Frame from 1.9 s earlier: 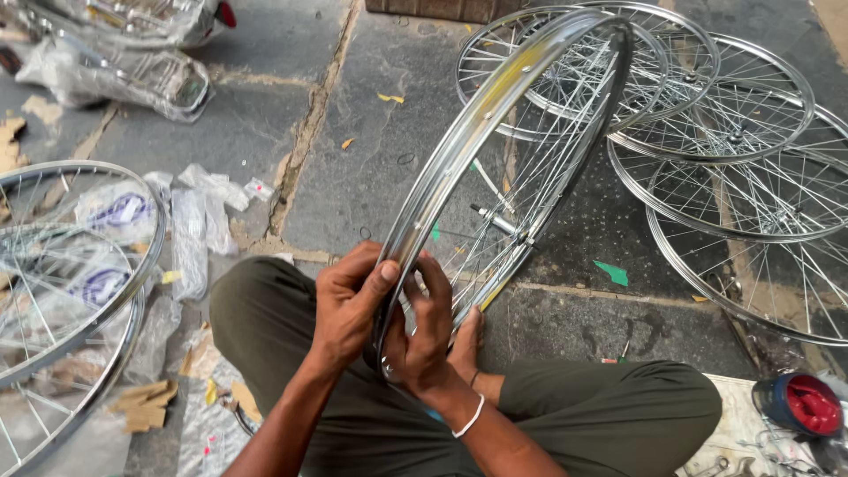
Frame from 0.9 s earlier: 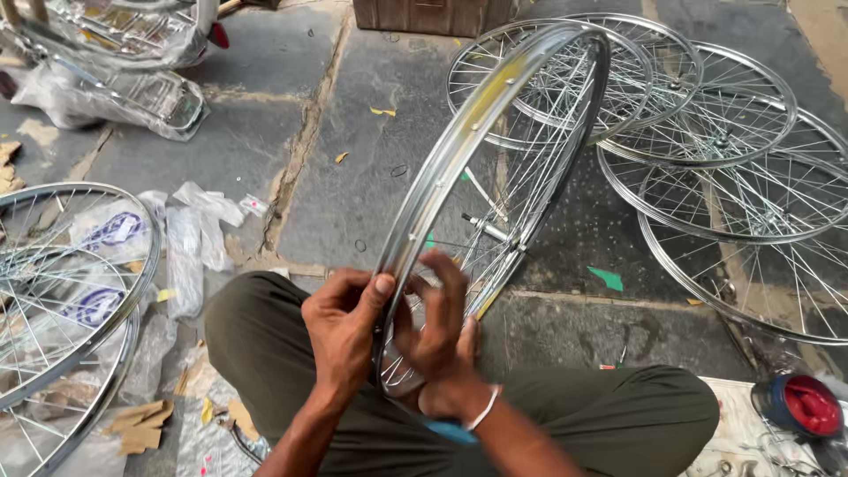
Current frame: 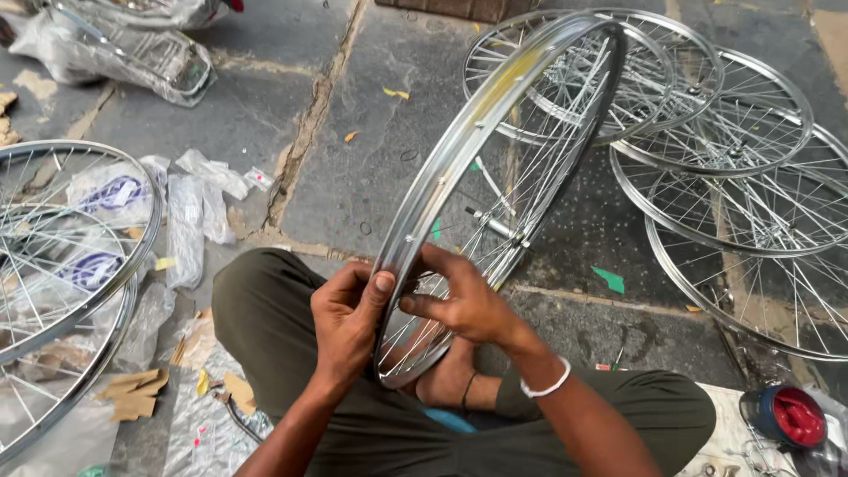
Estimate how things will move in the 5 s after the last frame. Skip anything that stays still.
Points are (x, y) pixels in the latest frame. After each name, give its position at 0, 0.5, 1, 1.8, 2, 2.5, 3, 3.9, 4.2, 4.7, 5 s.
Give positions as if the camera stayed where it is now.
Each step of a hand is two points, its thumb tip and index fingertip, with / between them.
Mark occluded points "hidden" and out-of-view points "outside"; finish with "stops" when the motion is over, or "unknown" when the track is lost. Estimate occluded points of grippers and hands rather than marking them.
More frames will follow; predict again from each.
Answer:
silver spoked bicycle wheel: (498, 209) (500, 226) (497, 220) (502, 223) (495, 236) (483, 235) (491, 225) (501, 229) (505, 228) (497, 223) (489, 214)
small round metal spoke key: (434, 271) (412, 295) (451, 260) (418, 270) (437, 259) (422, 294) (427, 290) (436, 283) (425, 284) (406, 285) (398, 286)
left hand: (385, 282)/(390, 289) (385, 280)/(392, 281) (408, 240)/(392, 273) (397, 266)/(398, 259) (404, 250)/(402, 243) (395, 281)/(394, 286) (410, 273)/(417, 274) (417, 275)/(428, 277) (422, 272)/(426, 278) (378, 281)/(365, 311) (368, 277)/(369, 283)
right hand: (404, 309)/(398, 277) (400, 295)/(406, 278) (451, 272)/(456, 253) (413, 287)/(414, 262) (434, 266)/(439, 253) (429, 313)/(411, 282) (418, 295)/(439, 274) (420, 291)/(435, 275) (423, 302)/(443, 279) (406, 316)/(405, 265) (401, 295)/(397, 261)

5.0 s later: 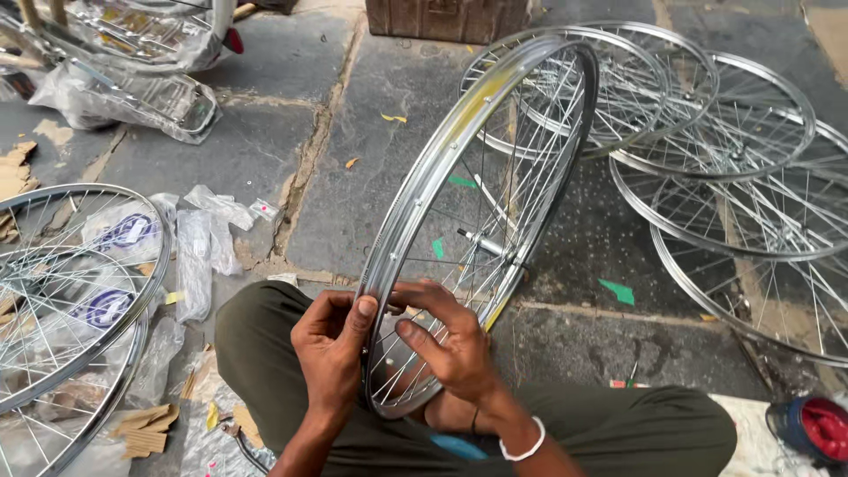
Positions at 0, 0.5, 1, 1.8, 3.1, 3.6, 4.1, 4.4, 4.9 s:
silver spoked bicycle wheel: (484, 232) (486, 240) (489, 247) (486, 249) (490, 237) (487, 254) (478, 229) (483, 234) (488, 232)
small round metal spoke key: (394, 309) (405, 299) (421, 298) hidden hidden hidden (395, 301) (407, 283) (428, 252)
left hand: (364, 300)/(366, 306) (375, 298)/(373, 288) (395, 292)/(395, 280) (405, 294)/(418, 297) (389, 284)/(396, 285) (385, 275)/(389, 286) (370, 303)/(371, 301) (385, 300)/(387, 299) (394, 259)/(394, 259)
right hand: (397, 317)/(392, 284) (404, 299)/(411, 264) (416, 315)/(413, 291) (411, 308)/(414, 298) (405, 311)/(396, 282) (403, 320)/(414, 304) (400, 336)/(393, 296) (410, 305)/(411, 293) (422, 270)/(431, 245)

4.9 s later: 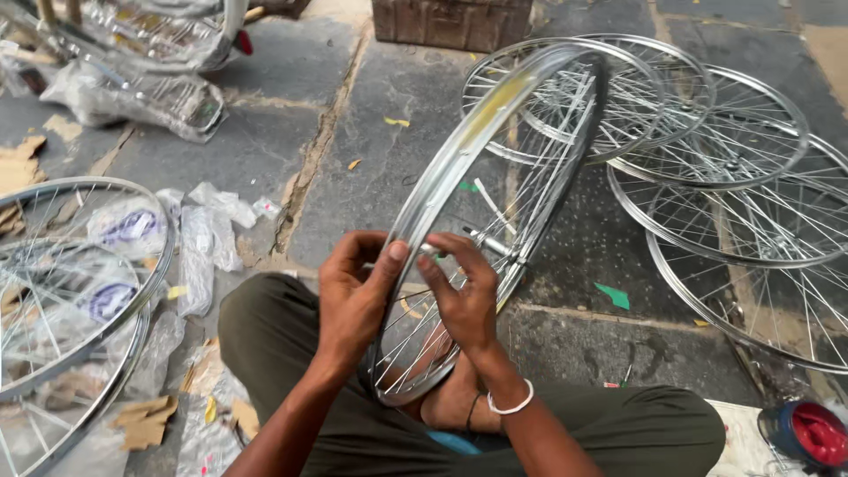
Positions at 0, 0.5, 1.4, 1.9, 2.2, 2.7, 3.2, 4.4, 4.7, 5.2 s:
silver spoked bicycle wheel: (488, 229) (489, 234) (485, 222) (491, 226) (495, 239) (503, 223) (495, 231) (502, 222) (506, 235) (497, 230)
small round metal spoke key: (429, 250) (425, 265) (417, 292) (416, 293) (415, 294) (415, 296) hidden hidden hidden (414, 297)
left hand: (397, 254)/(397, 256) (399, 255)/(405, 258) (385, 281)/(378, 310) (391, 299)/(395, 294) (403, 300)/(412, 303) (394, 295)/(386, 305) (387, 302)/(388, 302) (395, 290)/(393, 288) (403, 303)/(404, 301) (392, 293)/(392, 289)
right hand: (424, 267)/(433, 244) (405, 287)/(399, 252) (422, 305)/(420, 274) (415, 293)/(418, 282) (408, 332)/(419, 309) (415, 325)/(409, 282) (398, 325)/(395, 288) (414, 295)/(421, 279) (405, 325)/(417, 300) (414, 324)/(399, 292)

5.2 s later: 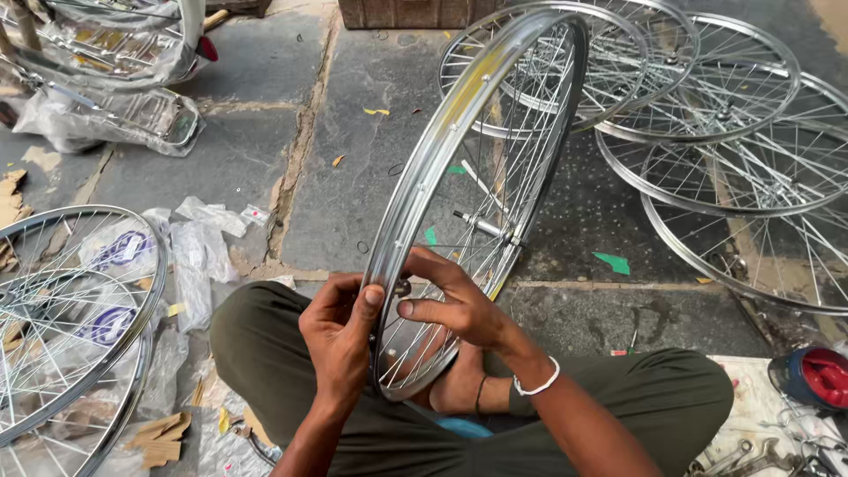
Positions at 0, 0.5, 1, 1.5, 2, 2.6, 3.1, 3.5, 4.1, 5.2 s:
small round metal spoke key: (403, 288) (407, 289) (416, 292) (424, 296) (401, 311) (394, 303) (426, 263) (412, 277) hidden hidden
left hand: (379, 286)/(380, 281) (385, 290)/(395, 284) (409, 258)/(396, 283) (393, 297)/(379, 328) (374, 304)/(381, 309) (368, 295)/(377, 311) (381, 253)/(382, 250) (412, 305)/(388, 267) (423, 310)/(392, 283) (423, 307)/(387, 281)
right hand: (405, 315)/(386, 284) (406, 303)/(414, 272) (416, 323)/(416, 309) (430, 294)/(432, 275) (392, 327)/(377, 300) (389, 326)/(389, 275) (423, 272)/(429, 251) (413, 300)/(384, 263) (414, 294)/(405, 267) (439, 288)/(415, 274)

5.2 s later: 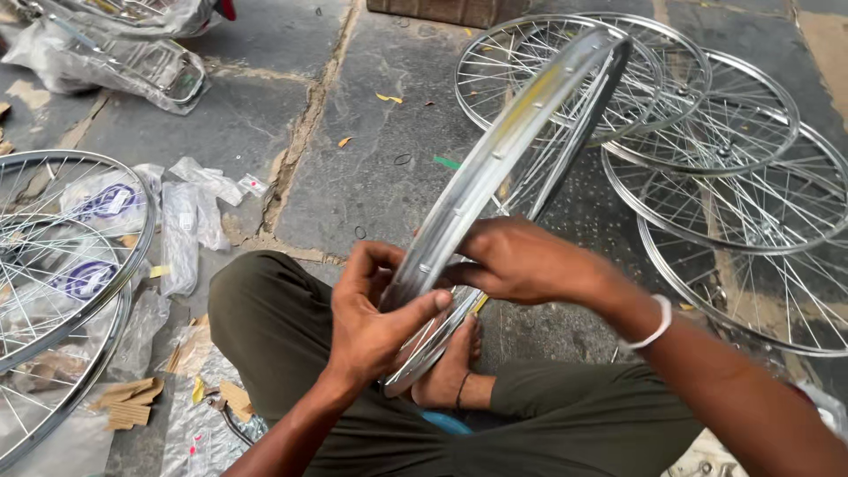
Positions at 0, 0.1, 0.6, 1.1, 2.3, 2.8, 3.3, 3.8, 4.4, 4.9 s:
silver spoked bicycle wheel: (504, 205) (497, 210) (500, 208) (508, 215) (514, 208) (516, 214) (518, 214) (511, 215) (507, 217) (513, 228)
left hand: (443, 295)/(409, 265) (438, 289)/(406, 251) (446, 278)/(419, 241) (415, 262)/(404, 285) (411, 278)/(417, 278) (408, 281)/(414, 279) (404, 275)/(410, 279) (394, 263)/(385, 295) (404, 273)/(407, 275) (410, 268)/(406, 265)
right hand: (457, 280)/(434, 263) (429, 267)/(422, 245) (455, 254)/(460, 232) (445, 278)/(458, 256) (425, 294)/(440, 275) (414, 306)/(431, 278) (413, 297)/(429, 276) (421, 276)/(432, 247) (408, 298)/(426, 268) (419, 291)/(431, 272)

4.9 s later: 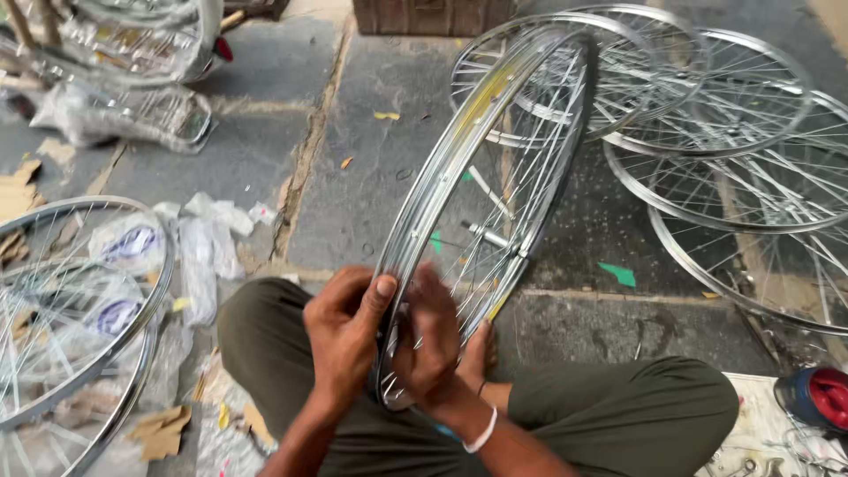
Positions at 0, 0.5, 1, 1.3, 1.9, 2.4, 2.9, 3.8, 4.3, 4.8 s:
silver spoked bicycle wheel: (489, 224) (491, 216) (482, 216) (478, 212) (473, 210) (482, 216) (471, 207) (479, 220) (483, 233) (489, 235)
left hand: (390, 277)/(388, 274) (384, 275)/(387, 276) (399, 227)/(392, 268) (385, 249)/(383, 273) (366, 283)/(366, 303) (374, 292)/(380, 301) (373, 241)/(371, 278) (392, 294)/(389, 292) (396, 294)/(398, 292) (424, 276)/(417, 274)
right hand: (405, 299)/(413, 279) (399, 288)/(407, 274) (404, 301)/(408, 282) (387, 320)/(395, 295) (408, 295)/(410, 263) (392, 317)/(385, 286) (411, 283)/(414, 269) (405, 315)/(383, 280) (408, 310)/(402, 281) (422, 289)/(422, 262)

